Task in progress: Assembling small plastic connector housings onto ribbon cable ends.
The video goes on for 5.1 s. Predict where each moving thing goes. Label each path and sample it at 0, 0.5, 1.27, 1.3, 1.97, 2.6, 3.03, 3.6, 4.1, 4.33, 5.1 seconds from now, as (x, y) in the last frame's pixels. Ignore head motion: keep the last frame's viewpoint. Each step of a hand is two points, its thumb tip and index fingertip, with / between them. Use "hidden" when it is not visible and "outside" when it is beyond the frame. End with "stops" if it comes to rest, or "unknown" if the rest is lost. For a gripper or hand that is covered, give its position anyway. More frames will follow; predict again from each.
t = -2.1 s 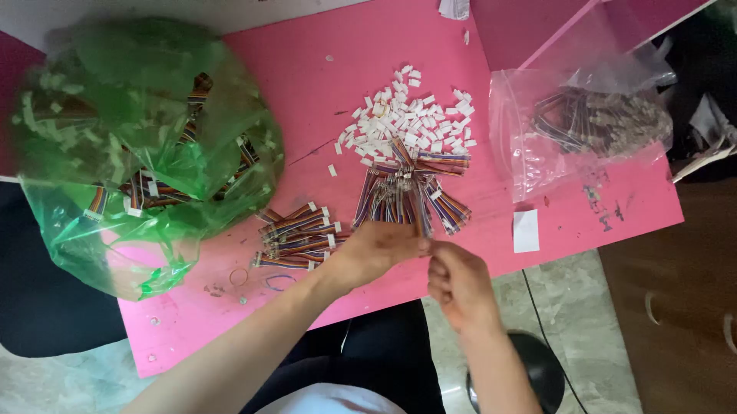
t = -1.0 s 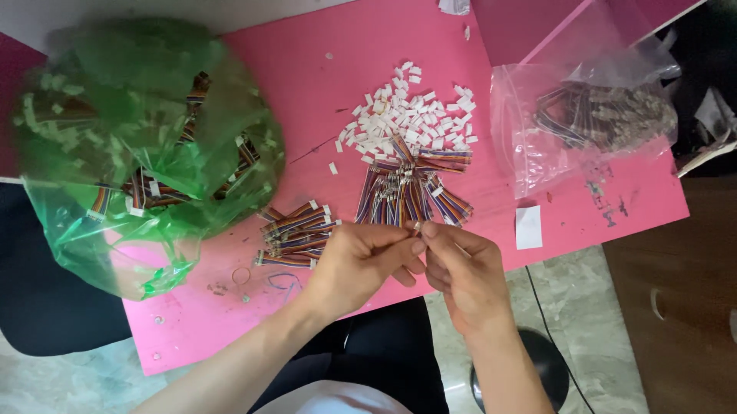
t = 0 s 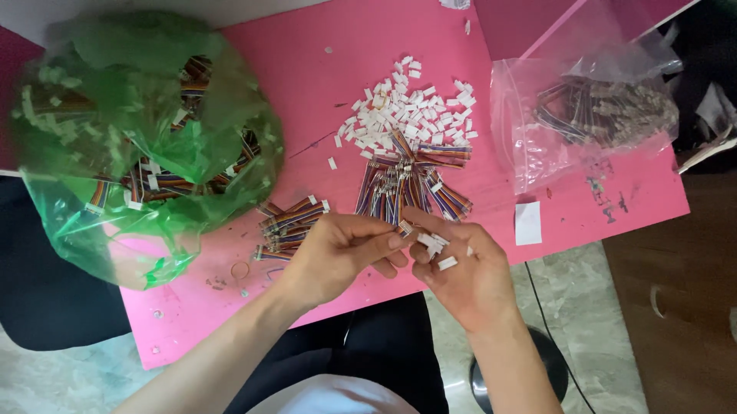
multicolored ribbon cable: (397, 236) (393, 251) (357, 279) (357, 279) (385, 261) (358, 271) (387, 259) (383, 252) (386, 251) (384, 244) (370, 246)
white connector housing: (425, 239) (407, 252) (404, 265) (404, 265) (403, 259) (404, 263) (400, 259) (397, 254) (399, 253) (397, 245) (381, 249)
handful of white connector housings: (440, 251) hidden hidden hidden hidden hidden (439, 257) (439, 259) (439, 257) (437, 253) (419, 261)
left hand: (397, 241)/(408, 244) (392, 263)/(403, 267) (384, 273)/(387, 286) (384, 274)/(386, 288) (385, 266)/(391, 273) (385, 267)/(388, 279) (385, 266)/(384, 274) (384, 259)/(382, 264) (388, 264)/(386, 264) (386, 256)/(384, 264) (365, 260)/(358, 265)
right hand: (447, 226)/(408, 215) (424, 266)/(415, 247) (422, 263)/(408, 253) (423, 263)/(408, 253) (424, 260)/(408, 248) (422, 265)/(408, 252) (413, 262)/(404, 252) (406, 260)/(399, 247) (408, 259)/(402, 246) (403, 254)/(399, 244) (381, 260)/(380, 248)

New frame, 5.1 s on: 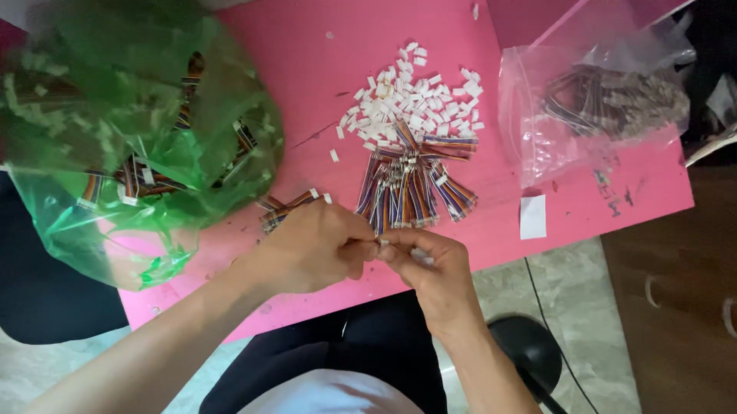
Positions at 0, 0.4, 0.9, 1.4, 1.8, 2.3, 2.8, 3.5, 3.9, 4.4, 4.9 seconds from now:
multicolored ribbon cable: (373, 241) (376, 244) (320, 224) (307, 226) (307, 226) hidden hidden hidden hidden hidden hidden
multicolored ribbon cable: hidden hidden hidden (428, 199) (426, 207) (393, 236) (395, 271) (390, 278) (385, 270) (393, 241) (389, 259)
white connector housing: (383, 244) (386, 245) (341, 216) (337, 213) (337, 213) hidden hidden hidden hidden hidden hidden
white connector housing: hidden hidden hidden hidden hidden hidden hidden hidden hidden (432, 256) (406, 266)
handful of white connector housings: (421, 256) (427, 255) (434, 260) (441, 264) (447, 267) hidden hidden hidden hidden (447, 263) (450, 274)
left hand: (368, 255)/(361, 260) (367, 251)/(371, 255) (337, 232)/(341, 200) (390, 244)/(390, 237) (418, 219)/(424, 223) (408, 212)/(421, 219) (421, 257)/(426, 269) (417, 261)/(419, 277) (412, 238)/(425, 252) (389, 248)/(400, 260) (392, 275)/(403, 285)
right hand: (384, 255)/(382, 243) (388, 253)/(385, 241) (418, 229)/(436, 217) (441, 220)/(441, 223) (442, 235)/(433, 252) (443, 253)/(424, 249) (440, 233)/(428, 237) (434, 226)/(417, 234) (430, 223)/(414, 224) (432, 241)/(419, 231) (410, 266)/(392, 256)

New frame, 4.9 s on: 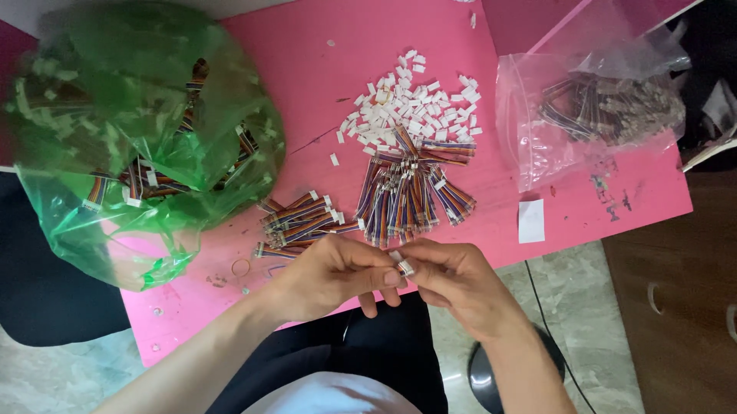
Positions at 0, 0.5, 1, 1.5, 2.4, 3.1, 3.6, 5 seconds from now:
multicolored ribbon cable: (389, 260) (393, 266) (390, 266) (390, 262) (387, 247) (382, 246) (381, 247) (317, 225)
white connector housing: (405, 267) (406, 263) (404, 262) (403, 260) (398, 248) (392, 247) (391, 247) (332, 214)
left hand: (392, 276)/(403, 287) (388, 274)/(391, 288) (389, 272)/(384, 288) (391, 271)/(383, 287) (398, 259)/(394, 269) (382, 259)/(374, 269) (382, 263)/(369, 273) (333, 227)/(331, 207)
right hand: (410, 267)/(391, 257) (424, 264)/(407, 252) (422, 264)/(406, 252) (419, 259)/(401, 249) (403, 257)/(398, 245) (396, 256)/(391, 244) (395, 256)/(389, 243) (392, 232)/(419, 225)

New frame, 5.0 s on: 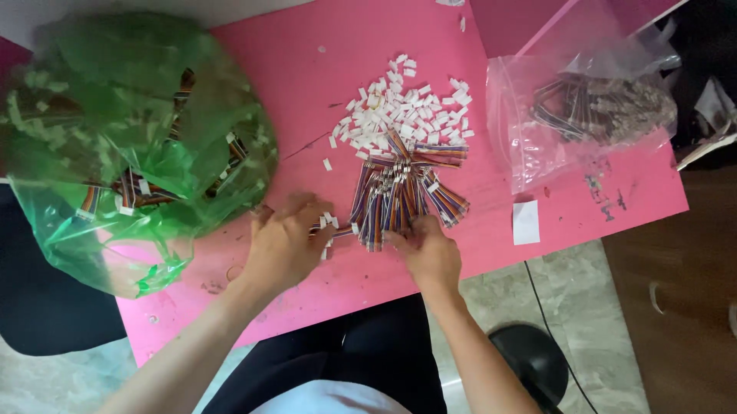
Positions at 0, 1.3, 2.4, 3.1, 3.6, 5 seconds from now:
multicolored ribbon cable: hidden (375, 275) (371, 261) (367, 273) (339, 276) (363, 258)
white connector housing: hidden hidden (389, 251) (388, 267) (387, 271) (374, 259)
left hand: (329, 231)/(327, 212) (400, 263)/(412, 265) (376, 267)/(382, 280) (371, 277)/(376, 289) (373, 276)/(375, 290) (354, 270)/(357, 271)
right hand: (388, 236)/(415, 229) (416, 236)/(397, 236) (408, 260)/(393, 241) (414, 268)/(400, 259) (413, 273)/(399, 262) (384, 268)/(378, 256)

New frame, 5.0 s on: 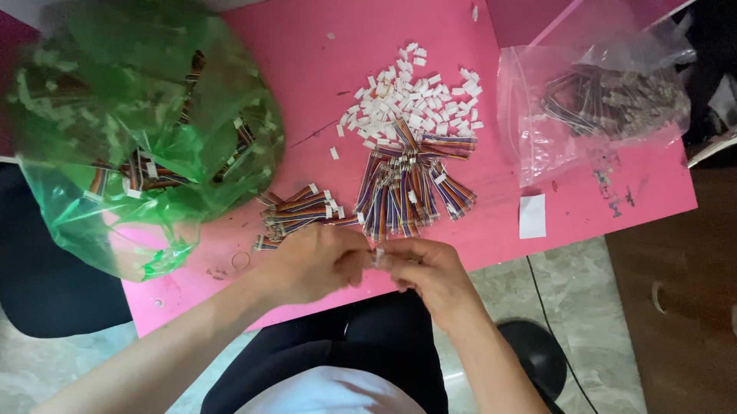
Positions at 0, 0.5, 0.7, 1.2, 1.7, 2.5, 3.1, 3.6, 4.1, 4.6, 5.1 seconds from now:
multicolored ribbon cable: (368, 256) (292, 199) (283, 200) stops
multicolored ribbon cable: hidden hidden (408, 206) (411, 215) (378, 266) (389, 247) (392, 265) (393, 273) (387, 268) (385, 265) (357, 272)
white connector housing: (379, 256) (324, 195) stops
white connector housing: hidden hidden hidden hidden hidden (399, 242) (405, 260) (409, 268) (400, 262) stops
left hand: (356, 266)/(360, 268) (330, 236)/(334, 212) (351, 239)/(353, 222) (405, 233)/(411, 236) (399, 244)/(412, 251) (383, 255)/(386, 268) (385, 269)/(396, 279) (389, 276)/(400, 284) (376, 273)/(386, 283) (376, 269)/(377, 282) (379, 271)/(380, 284)
right hand: (387, 265)/(381, 252) (394, 235)/(421, 220) (407, 225)/(416, 221) (427, 247)/(434, 284) (436, 238)/(415, 244) (427, 250)/(408, 234) (413, 257)/(402, 258) (418, 255)/(405, 257) (418, 265)/(401, 242) (420, 261)/(404, 248) (421, 265)/(404, 250)

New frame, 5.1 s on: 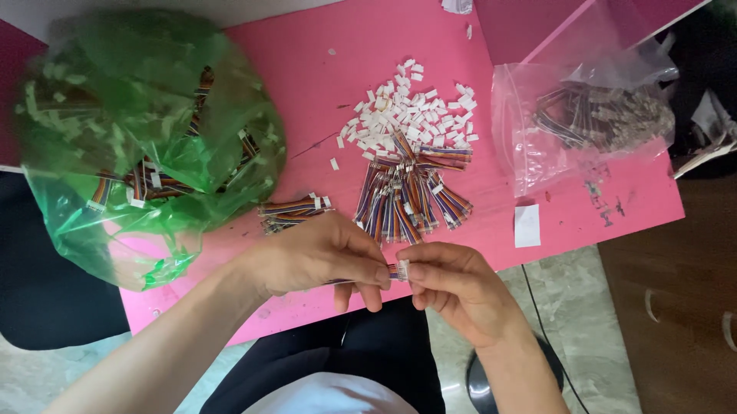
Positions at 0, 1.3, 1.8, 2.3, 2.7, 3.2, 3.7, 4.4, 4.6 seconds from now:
multicolored ribbon cable: (362, 277) (391, 270) (388, 262) (374, 256) (359, 261) (379, 252) (379, 254) (376, 252) hidden
white connector housing: (403, 270) (404, 269) (399, 264) (387, 259) (384, 265) (389, 254) (389, 255) (383, 251) hidden
left hand: (383, 276)/(383, 289) (386, 275)/(387, 288) (376, 269)/(380, 279) (361, 269)/(367, 274) (367, 269)/(374, 261) (367, 275)/(373, 255) (369, 270)/(373, 253) (368, 274)/(375, 252) (326, 228)/(328, 213)
right hand: (422, 271)/(405, 257) (420, 269)/(409, 257) (402, 267)/(398, 262) (389, 265)/(386, 256) (400, 272)/(390, 253) (399, 257)/(391, 245) (400, 260)/(393, 247) (389, 261)/(384, 247) (410, 237)/(412, 237)

